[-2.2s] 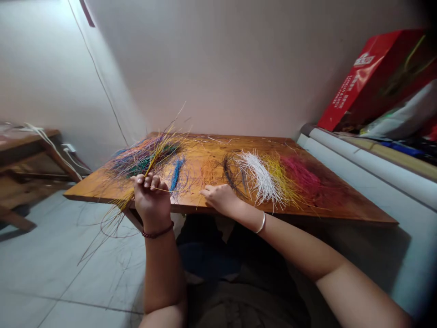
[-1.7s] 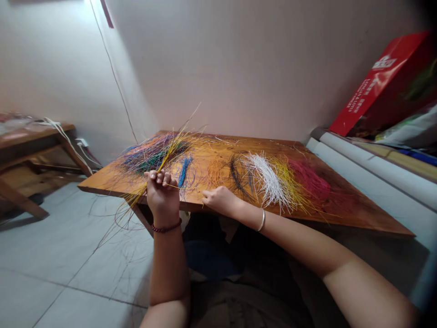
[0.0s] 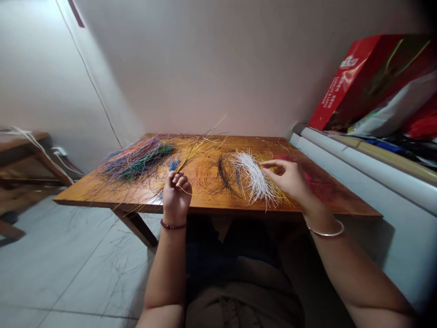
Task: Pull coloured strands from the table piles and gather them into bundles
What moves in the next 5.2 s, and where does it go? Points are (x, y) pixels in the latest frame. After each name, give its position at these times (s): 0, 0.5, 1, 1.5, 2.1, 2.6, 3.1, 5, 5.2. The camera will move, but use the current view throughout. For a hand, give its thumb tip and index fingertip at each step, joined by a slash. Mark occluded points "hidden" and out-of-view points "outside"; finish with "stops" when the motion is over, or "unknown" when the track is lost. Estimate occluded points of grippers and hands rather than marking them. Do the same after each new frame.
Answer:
bundle of mostly yellow strands: (177, 172) (184, 173) (162, 172) (166, 174) (192, 176) (188, 173) (177, 172) stops
left hand: (170, 172)/(171, 179) (177, 174)/(176, 180) (155, 173)/(156, 182) (159, 174)/(159, 182) (186, 175)/(186, 183) (183, 173)/(182, 182) (171, 172)/(170, 180) stops
right hand: (263, 171)/(261, 166) (207, 174)/(206, 171) (273, 158)/(272, 160) unknown

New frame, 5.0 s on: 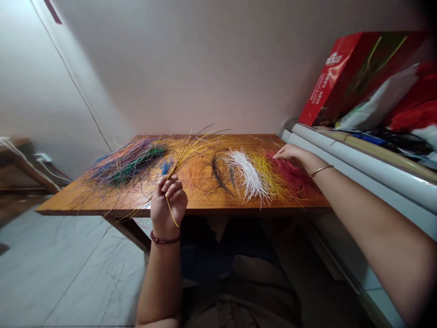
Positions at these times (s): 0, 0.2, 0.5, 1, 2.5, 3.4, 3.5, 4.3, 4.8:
bundle of mostly yellow strands: (169, 176) (169, 177) (171, 177) (177, 178) (157, 182) (160, 182) (160, 183) (173, 182) (185, 195)
left hand: (164, 179)/(161, 187) (163, 179)/(160, 187) (164, 178)/(163, 187) (171, 177)/(171, 186) (149, 178)/(157, 187) (151, 179)/(158, 187) (151, 179)/(159, 187) (168, 176)/(172, 188) (190, 188)/(193, 205)

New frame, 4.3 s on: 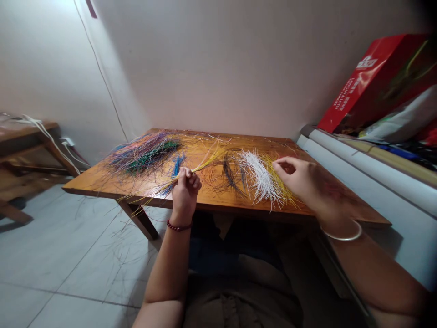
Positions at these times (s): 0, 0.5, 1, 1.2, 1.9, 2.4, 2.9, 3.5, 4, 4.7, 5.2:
bundle of mostly yellow strands: (189, 173) (201, 186) (210, 196) (210, 197) (192, 199) (204, 203) (219, 203) (221, 195) (222, 187) (224, 187) (216, 186)
left hand: (185, 167)/(188, 179) (206, 180)/(208, 197) (217, 194)/(213, 212) (218, 195)/(213, 214) (193, 193)/(190, 211) (207, 197)/(202, 216) (221, 196)/(213, 212) (225, 186)/(226, 195) (227, 186)/(223, 200) (228, 189)/(224, 201) (220, 185)/(217, 197)
right hand: (275, 165)/(275, 165) (237, 177)/(223, 167) (230, 204)/(229, 206) (231, 204)/(231, 206) (284, 168)/(284, 170) (269, 169)/(271, 170) (229, 200)/(225, 214) (220, 203)/(226, 214) (237, 188)/(235, 182) (294, 144)/(291, 144) unknown

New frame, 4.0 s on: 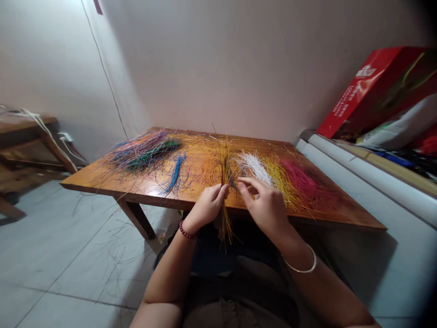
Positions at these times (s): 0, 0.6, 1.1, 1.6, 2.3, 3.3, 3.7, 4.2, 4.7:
right hand: (240, 188)/(237, 182) (300, 146)/(296, 146) unknown

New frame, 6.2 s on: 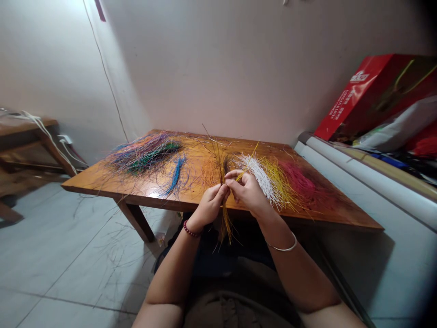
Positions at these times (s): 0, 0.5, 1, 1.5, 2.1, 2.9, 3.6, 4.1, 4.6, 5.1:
right hand: (225, 179)/(225, 179) (227, 180)/(227, 179) (235, 176)/(235, 181) (225, 181)/(226, 178) (226, 186)/(227, 185) (229, 181)/(230, 178) (227, 175)/(227, 177) (228, 180)/(225, 180) (222, 184)/(225, 180) (224, 179)/(223, 178)

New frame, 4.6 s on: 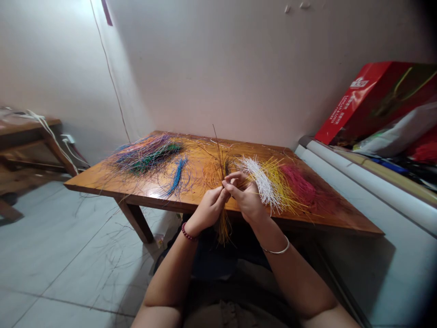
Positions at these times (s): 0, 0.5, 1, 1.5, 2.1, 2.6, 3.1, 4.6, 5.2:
right hand: (224, 185)/(227, 181) (225, 180)/(224, 179) (225, 178)/(223, 177) (228, 176)/(226, 176) (231, 177)/(231, 182) (225, 179)/(223, 179) (224, 179)/(222, 177) (230, 175)/(232, 174) (226, 178)/(230, 192)

